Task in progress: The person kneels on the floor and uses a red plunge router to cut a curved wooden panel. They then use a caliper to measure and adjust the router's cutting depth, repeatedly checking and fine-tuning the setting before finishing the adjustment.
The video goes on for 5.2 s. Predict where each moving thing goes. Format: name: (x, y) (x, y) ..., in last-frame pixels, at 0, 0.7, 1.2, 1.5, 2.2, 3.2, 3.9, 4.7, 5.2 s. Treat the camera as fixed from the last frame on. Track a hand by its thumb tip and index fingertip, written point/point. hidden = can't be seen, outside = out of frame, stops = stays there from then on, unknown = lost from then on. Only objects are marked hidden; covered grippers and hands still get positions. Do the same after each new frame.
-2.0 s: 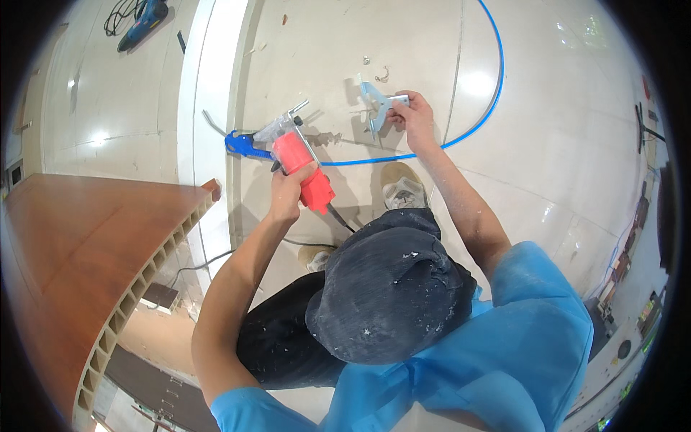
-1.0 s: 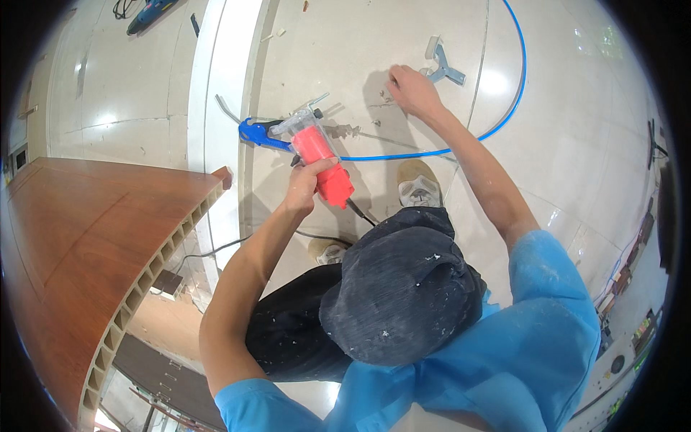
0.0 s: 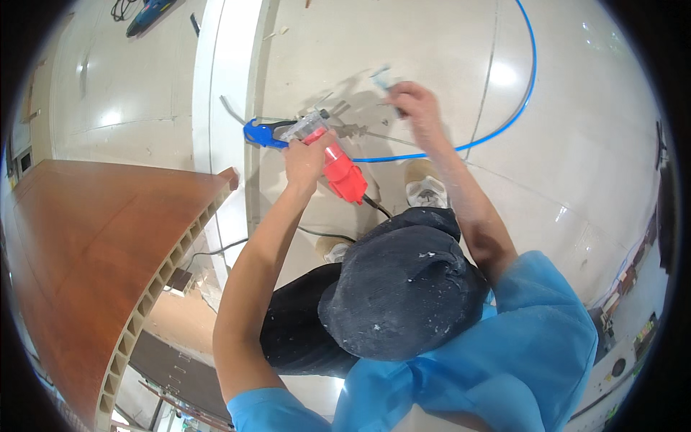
red trim router: (333, 163) (338, 169) (319, 196) (321, 203) (313, 220) (314, 226) (318, 224) stops
Y-shaped metal edge guide: (387, 85) (354, 93) (316, 111) (310, 118) (279, 143) (282, 147) (288, 133) (293, 130) (298, 123)
left hand: (329, 134)/(308, 142) (349, 148)/(323, 140) (320, 175)/(300, 166) (318, 183)/(302, 172) (301, 192)/(300, 177) (292, 193)/(303, 177) (294, 195)/(306, 180) stops
right hand: (391, 99)/(389, 96) (363, 110)/(359, 106) (331, 125)/(320, 126) (326, 133)/(315, 133) (300, 152)/(298, 149) (300, 162)/(297, 157) (309, 146)/(298, 144) (312, 141)/(301, 140) (315, 135)/(306, 134)

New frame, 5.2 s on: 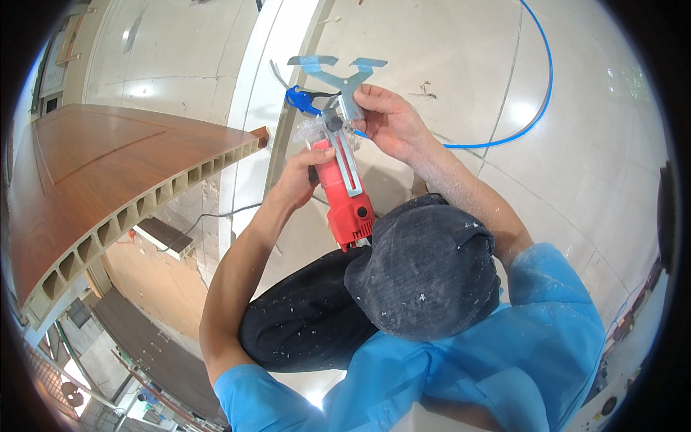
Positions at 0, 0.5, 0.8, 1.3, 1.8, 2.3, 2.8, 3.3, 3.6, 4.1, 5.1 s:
Y-shaped metal edge guide: (344, 83) (348, 75) (353, 67) (352, 73) (370, 77) (352, 111) (338, 117) (345, 103) (345, 109) (358, 110) (349, 104)
left hand: (329, 147)/(341, 144) (326, 139)/(345, 139) (331, 140)/(346, 140) (332, 143)/(347, 143) (327, 148)/(342, 148) (322, 142)/(336, 142) (322, 140)/(337, 141) (333, 132)/(340, 133) (331, 135)/(337, 134) (336, 136)/(339, 132) (323, 131)/(336, 132)
right hand: (358, 92)/(350, 92) (359, 88)/(354, 89) (362, 81)/(358, 84) (360, 89)/(357, 86) (380, 90)/(377, 91) (363, 124)/(359, 119) (350, 129)/(352, 132) (364, 115)/(362, 109) (370, 119)/(358, 110) (379, 109)/(362, 102) (363, 123)/(360, 107)

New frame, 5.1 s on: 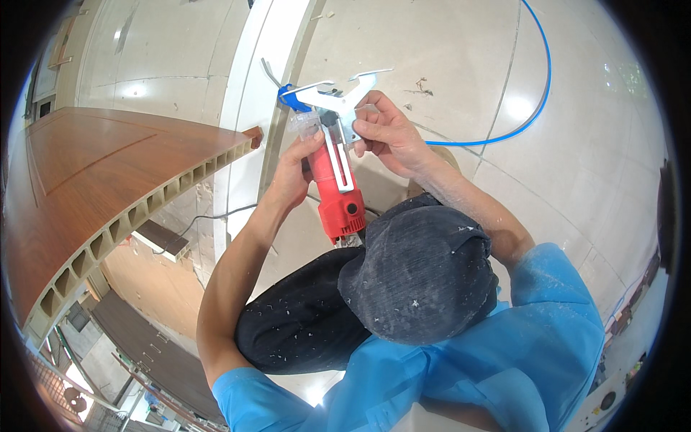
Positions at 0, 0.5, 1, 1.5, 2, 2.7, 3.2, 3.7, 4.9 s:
red trim router: (333, 178) (336, 178) (342, 168) (341, 167) (347, 171) (343, 162) (338, 163) (331, 162) (313, 178)
Y-shaped metal edge guide: (343, 103) (341, 101) (345, 89) (356, 89) (333, 83) (358, 88) (407, 75) (393, 87) (406, 64)
left hand: (317, 130)/(331, 131) (319, 131)/(333, 130) (346, 131)/(344, 129) (350, 132)/(336, 132) (356, 139)/(337, 142) (361, 148)/(337, 138) (350, 144)/(336, 133) (338, 142)/(332, 138) (329, 149)/(314, 159)
right hand: (358, 122)/(355, 106) (355, 122)/(349, 104) (371, 111)/(350, 106) (359, 116)/(347, 110) (364, 110)/(350, 108) (369, 110)/(366, 98) (416, 96)/(422, 75) (418, 98)/(425, 72) (415, 69)/(413, 60)

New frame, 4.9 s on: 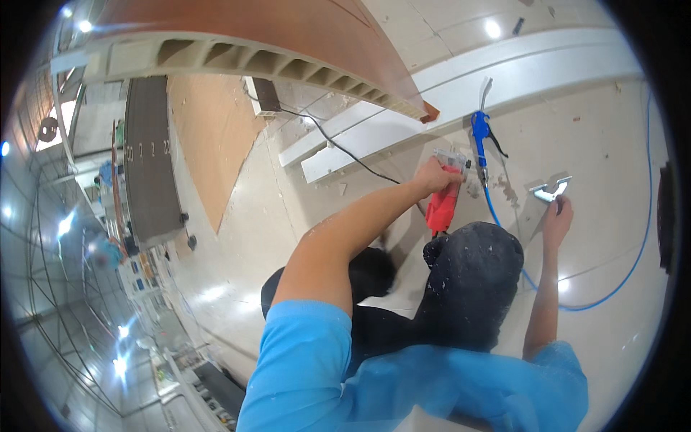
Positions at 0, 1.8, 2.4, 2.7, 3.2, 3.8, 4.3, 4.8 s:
orange power strip: hidden (171, 176) (213, 131) (208, 145) (211, 151) (246, 160) stops
black power cord with plug: (343, 150) (232, 146) (237, 149) (253, 157) (331, 93) (408, 103) (385, 161) (385, 161)
left hand: (458, 179)/(438, 170) (219, 182)/(224, 180) (225, 125)/(237, 111) (219, 139)/(232, 133) (219, 145)/(233, 143) (244, 154)/(253, 157) (300, 140)/(300, 131) (448, 192)/(429, 178)
right hand: (553, 202)/(559, 195) (186, 171)/(197, 173) (216, 168)/(234, 170) (218, 131)/(235, 122) (223, 133)/(233, 132) (271, 144)/(278, 142) (409, 176)/(430, 166) (469, 247)/(477, 245)

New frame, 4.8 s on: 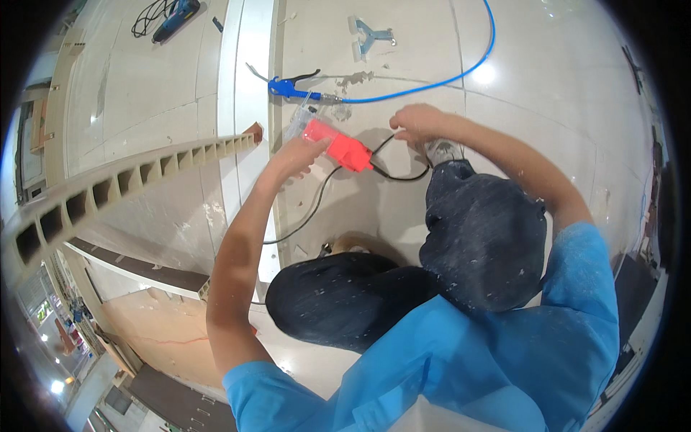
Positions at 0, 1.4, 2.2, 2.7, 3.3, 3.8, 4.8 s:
red trim router: (334, 144) (333, 153) (330, 126) (336, 130) (349, 121) (353, 121) (353, 107)
Y-shaped metal edge guide: (371, 38) (375, 53) (360, 20) (362, 26) (367, 28) (371, 35) (372, 60)
left hand: (330, 141)/(316, 159) (319, 139)/(316, 132) (304, 82)/(318, 85) (321, 93)/(326, 92) (348, 83)/(328, 83) (359, 86)/(332, 83) (376, 98)/(346, 82)
right hand: (397, 137)/(398, 128) (385, 55)/(382, 57) (366, 27)/(358, 36) (373, 35)/(362, 39) (383, 34)/(370, 46) (378, 35)/(385, 54) (376, 56)/(375, 73)

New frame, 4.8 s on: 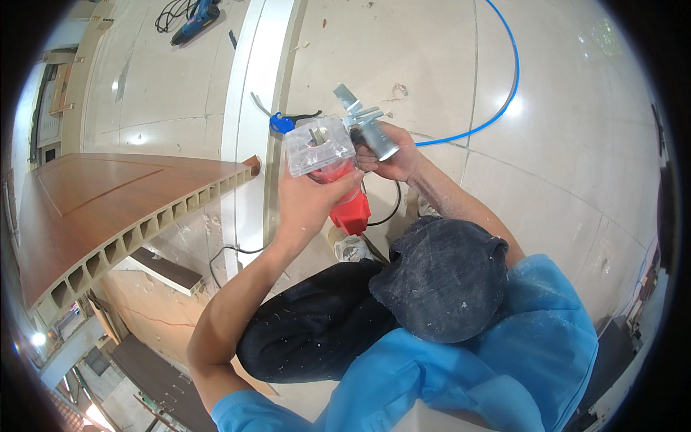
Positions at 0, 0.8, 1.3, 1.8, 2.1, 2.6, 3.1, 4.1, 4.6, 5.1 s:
red trim router: (335, 175) (323, 164) (326, 162) (337, 177) (340, 184) (344, 184) (333, 201) (336, 197) (337, 200) (335, 206)
Y-shaped metal edge guide: (365, 122) (357, 137) (359, 128) (343, 110) (335, 115) (334, 114) (302, 132) (316, 125) stops
left hand: (356, 173)/(333, 147) (356, 180)/(336, 155) (356, 172)/(318, 145) (350, 157)/(327, 153) (346, 158)/(329, 165) (347, 159)/(333, 163) (314, 181)/(324, 161) (324, 163)/(331, 165) (321, 166)/(334, 166) (319, 173)/(334, 170)
right hand: (369, 120)/(364, 139) (356, 139)/(344, 120) (356, 127)/(342, 113) (345, 124)/(329, 122) (342, 126)/(326, 129) (340, 123)/(326, 131) (319, 145)/(327, 131) (326, 128)/(335, 148) (327, 142)/(335, 150) (329, 144)/(340, 153)

